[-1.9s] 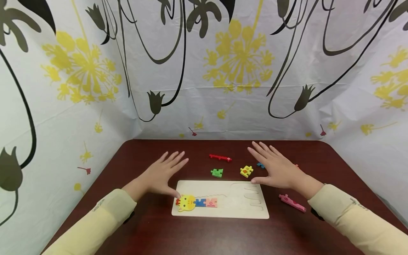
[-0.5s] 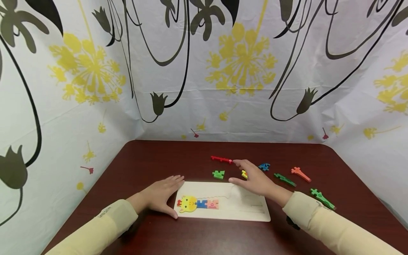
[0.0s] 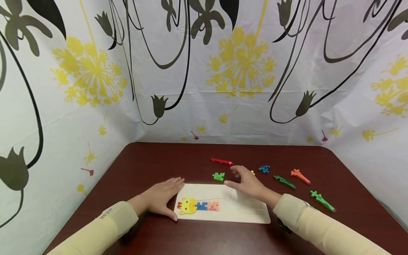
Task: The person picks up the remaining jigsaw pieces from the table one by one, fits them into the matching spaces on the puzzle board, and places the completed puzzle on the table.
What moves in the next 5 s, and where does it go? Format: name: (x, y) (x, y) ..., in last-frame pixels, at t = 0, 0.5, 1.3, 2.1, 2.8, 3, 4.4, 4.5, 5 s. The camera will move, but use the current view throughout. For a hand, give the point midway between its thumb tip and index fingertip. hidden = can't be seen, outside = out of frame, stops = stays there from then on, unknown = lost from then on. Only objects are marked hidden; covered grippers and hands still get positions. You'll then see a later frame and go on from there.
light green square jigsaw piece: (219, 176) (219, 176) (219, 176) (219, 177) (219, 178) (219, 177) (221, 172) (221, 171) (223, 169)

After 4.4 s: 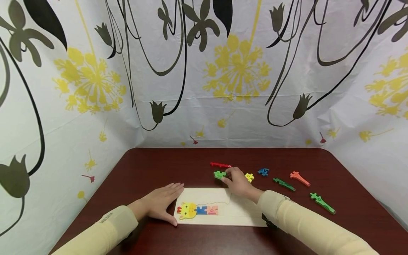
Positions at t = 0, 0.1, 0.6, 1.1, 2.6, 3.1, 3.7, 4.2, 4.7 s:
light green square jigsaw piece: (219, 175) (219, 174) (221, 172) (222, 175) (222, 195) (223, 202) (224, 207) stops
right hand: (227, 176) (227, 175) (229, 173) (230, 175) (230, 196) (231, 202) (232, 208) stops

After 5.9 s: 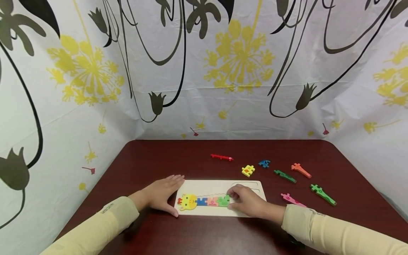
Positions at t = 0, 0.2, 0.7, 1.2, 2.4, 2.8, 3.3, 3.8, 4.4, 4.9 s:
right hand: (231, 201) (231, 201) (231, 202) (230, 197) (231, 163) (232, 157) (233, 154) (233, 156) (234, 159) (234, 160)

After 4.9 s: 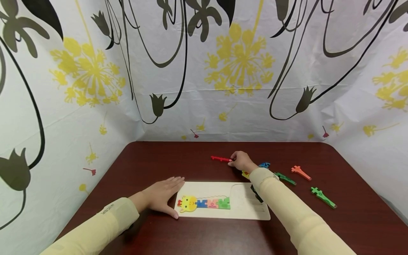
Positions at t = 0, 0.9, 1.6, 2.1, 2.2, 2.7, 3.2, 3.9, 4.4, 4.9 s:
long red jigsaw piece: (221, 159) (222, 159) (221, 157) (220, 155) (220, 154) (219, 158) (218, 164) (216, 172) (215, 178) (214, 185)
right hand: (234, 162) (234, 161) (234, 159) (233, 158) (233, 157) (232, 160) (230, 166) (230, 175) (229, 182) (228, 188)

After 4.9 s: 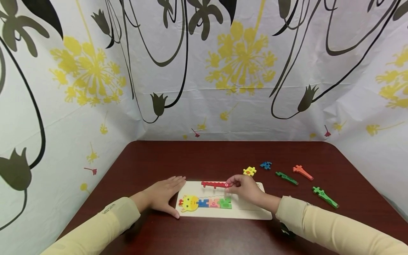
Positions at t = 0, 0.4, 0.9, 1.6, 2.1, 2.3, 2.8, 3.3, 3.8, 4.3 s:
long red jigsaw piece: (215, 185) (214, 189) (214, 193) (214, 196) stops
right hand: (230, 188) (229, 193) (228, 196) (227, 198) (227, 198) (227, 198) (226, 199) (226, 198) (227, 198) (230, 189)

